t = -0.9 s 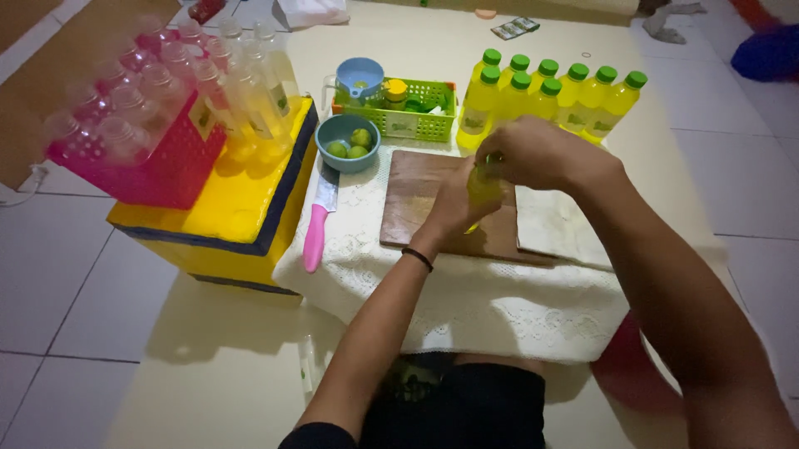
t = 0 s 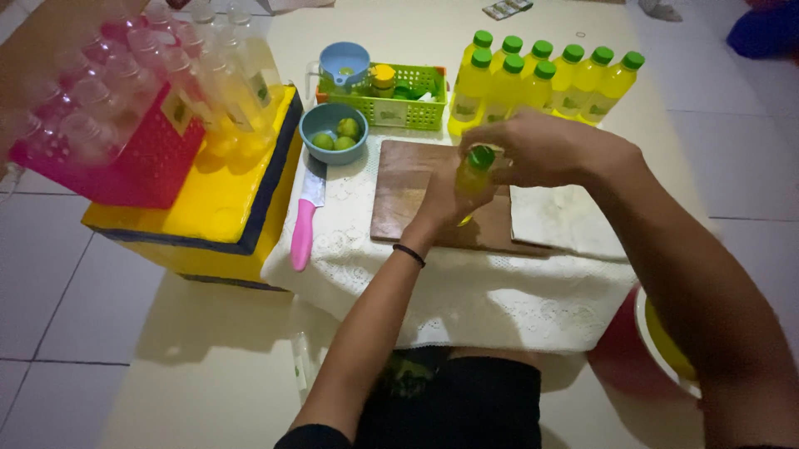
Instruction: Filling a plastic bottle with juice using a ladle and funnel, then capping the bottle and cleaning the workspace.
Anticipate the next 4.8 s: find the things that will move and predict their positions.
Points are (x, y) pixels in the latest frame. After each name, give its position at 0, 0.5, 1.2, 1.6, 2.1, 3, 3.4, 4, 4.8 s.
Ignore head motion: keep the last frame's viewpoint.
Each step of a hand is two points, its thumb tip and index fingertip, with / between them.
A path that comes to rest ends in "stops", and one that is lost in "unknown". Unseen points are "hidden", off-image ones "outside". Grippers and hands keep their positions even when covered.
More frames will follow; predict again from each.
white wiping cloth: (562, 218) (562, 218) (562, 218) (562, 218) (562, 218) (562, 218) (580, 154) (470, 180) (465, 190)
left hand: (492, 184)/(477, 164) (489, 190)/(478, 156) (501, 193)/(485, 160) (494, 186)/(480, 162) (502, 195)/(479, 169) (496, 223)/(480, 164) (495, 205)/(479, 185) (495, 196)/(488, 186) (501, 192)/(481, 179)
right hand: (495, 173)/(461, 148) (495, 160)/(468, 161) (471, 164)/(470, 147) (475, 167)/(482, 157) (485, 170)/(489, 167) (546, 203)/(546, 161) (602, 140)/(598, 137) (465, 177)/(465, 141) (470, 159)/(484, 158)

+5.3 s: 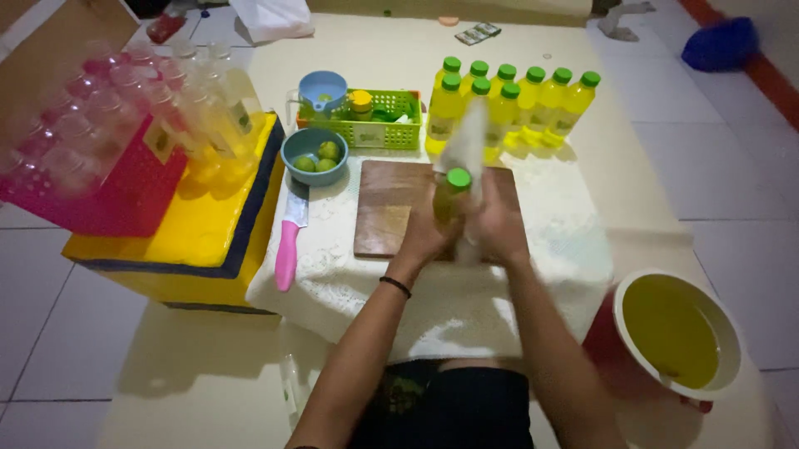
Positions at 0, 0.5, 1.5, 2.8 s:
white wiping cloth: (471, 175) (520, 202) (521, 222) (543, 218)
right hand: (459, 190)/(468, 177) (541, 194)/(536, 214) (525, 199)/(527, 178) (566, 211)/(585, 199)

